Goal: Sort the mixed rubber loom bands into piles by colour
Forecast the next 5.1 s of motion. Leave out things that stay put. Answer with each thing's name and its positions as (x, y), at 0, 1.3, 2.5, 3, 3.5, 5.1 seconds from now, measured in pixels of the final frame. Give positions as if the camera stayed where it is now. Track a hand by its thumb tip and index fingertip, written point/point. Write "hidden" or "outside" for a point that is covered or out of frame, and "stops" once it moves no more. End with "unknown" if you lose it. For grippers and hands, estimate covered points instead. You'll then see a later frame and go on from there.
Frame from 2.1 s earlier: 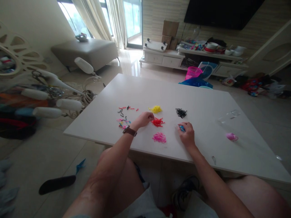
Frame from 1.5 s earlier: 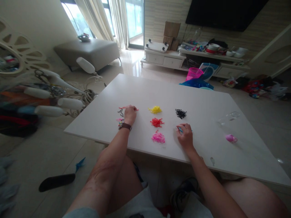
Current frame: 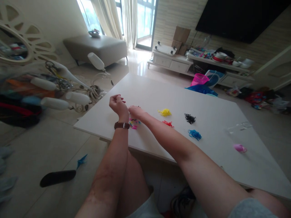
left hand: (118, 98)/(120, 96) (132, 109)/(133, 106) (134, 109)/(136, 108) (134, 109)/(136, 107) (165, 122)/(166, 121) (168, 138)/(169, 139)
right hand: (131, 115)/(129, 114) (191, 116)/(190, 118) (189, 148)/(188, 150) (190, 149)/(188, 151) stops

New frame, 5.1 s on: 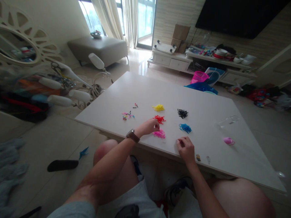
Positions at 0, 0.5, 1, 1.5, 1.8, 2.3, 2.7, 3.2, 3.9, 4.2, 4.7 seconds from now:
handful of mixed loom bands: (127, 114) (127, 114) (127, 114) (128, 114) (132, 110) (139, 104) (140, 105) (155, 113) (153, 114) stops
left hand: (158, 129)/(159, 131) (157, 126)/(157, 127) (158, 119)/(159, 121) (131, 117)/(131, 112) (134, 112)/(134, 112) (139, 104)/(137, 102) (139, 102)/(142, 99) (152, 104)/(162, 108) (154, 108)/(159, 109) (156, 112)/(159, 110) (158, 113)/(161, 110)
right hand: (179, 140)/(177, 142) (178, 141)/(177, 142) (178, 141)/(177, 142) (178, 141)/(177, 142) (178, 141)/(177, 142) (178, 141)/(177, 142) (178, 140)/(177, 141) (158, 116)/(154, 115) (157, 113)/(155, 113) (159, 112)/(157, 112) (161, 110)/(160, 111)

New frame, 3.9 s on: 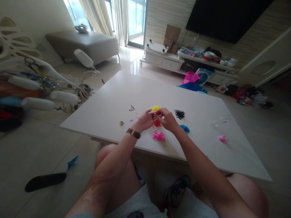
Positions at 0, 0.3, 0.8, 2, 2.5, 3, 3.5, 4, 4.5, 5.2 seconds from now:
handful of mixed loom bands: (154, 117) (154, 117) (153, 118) (155, 119) (156, 118) (159, 119) (157, 119) (161, 120) (160, 123) (164, 119)
left hand: (153, 110)/(159, 111) (155, 114)/(159, 112) (157, 116)/(160, 112) (152, 109)/(162, 112) (151, 108)/(162, 111) (159, 114)/(165, 113) (158, 116)/(163, 113) (158, 112)/(166, 115) (159, 112)/(166, 119) (159, 111)/(165, 117)
right hand: (157, 116)/(156, 116) (159, 115)/(157, 115) (161, 113)/(160, 113) (156, 121)/(153, 121) (166, 129)/(165, 130) (159, 123)/(160, 124) (174, 122)/(174, 124) (176, 124)/(174, 123) (160, 125)/(158, 128) (165, 119)/(163, 121)

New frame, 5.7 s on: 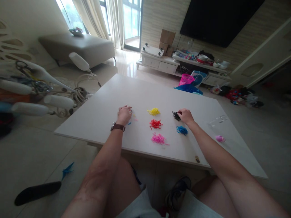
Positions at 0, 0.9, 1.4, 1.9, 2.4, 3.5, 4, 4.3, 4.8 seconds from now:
small bunch of black and red bands: (138, 114) (152, 120) (155, 119) (159, 119) (157, 124) hidden hidden hidden hidden
pink loom band: (136, 121) (136, 121) (136, 121) (136, 121) (136, 121) (136, 121) (142, 122) (157, 133) hidden
yellow loom band: (135, 116) (135, 116) (135, 116) (135, 116) (135, 116) (137, 107) hidden hidden hidden
left hand: (131, 112)/(132, 108) (152, 120)/(154, 121) (158, 120)/(157, 120) (158, 120)/(158, 119) (158, 123)/(159, 122) (138, 108)/(139, 107) (142, 124)/(143, 125) (156, 132)/(156, 134) (122, 121)/(123, 121)
right hand: (179, 113)/(177, 114) (181, 130)/(180, 130) (169, 125)/(168, 125) (161, 119)/(160, 118) (156, 125)/(154, 126) (177, 126)/(176, 125) (178, 135)/(177, 134) (174, 137)/(172, 137) (152, 136)/(152, 137)

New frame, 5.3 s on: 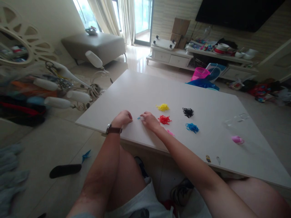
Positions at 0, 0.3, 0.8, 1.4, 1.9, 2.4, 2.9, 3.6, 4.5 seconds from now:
tangled multicolour band clump: (130, 119) (137, 117) (150, 113) (167, 120) (162, 115) (161, 115) (161, 114) (163, 118) (161, 116)
blue loom band: (139, 118) (141, 119) (194, 125) hidden hidden hidden hidden hidden hidden
left hand: (131, 122)/(132, 121) (134, 117)/(133, 118) (150, 111)/(153, 109) (167, 119)/(172, 117) (161, 112)/(167, 111) (160, 111)/(165, 109) (162, 114)/(166, 110) (164, 114)/(167, 112) (162, 113)/(166, 111)
right hand: (143, 120)/(139, 119) (143, 119)/(140, 121) (194, 122)/(195, 125) (168, 121)/(167, 121) (169, 107)/(168, 108) (162, 116)/(163, 119) (168, 129)/(170, 131) (166, 117)/(165, 118) (197, 123)/(197, 123)

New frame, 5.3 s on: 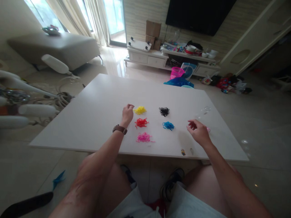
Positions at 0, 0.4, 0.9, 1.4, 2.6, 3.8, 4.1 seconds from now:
clear plastic bottle: (203, 113) (203, 113) (177, 125) (122, 146) (145, 130) (146, 133) (145, 133)
pile of pink loom bands: (144, 138) (144, 138) (144, 138) (144, 138) (153, 130) (151, 135) (150, 135)
right hand: (187, 126)/(187, 122) (209, 119)/(213, 113) (178, 129)/(180, 120) (143, 143)/(139, 137) (152, 120)/(152, 120) (151, 130)/(156, 127) (151, 129)/(152, 130)

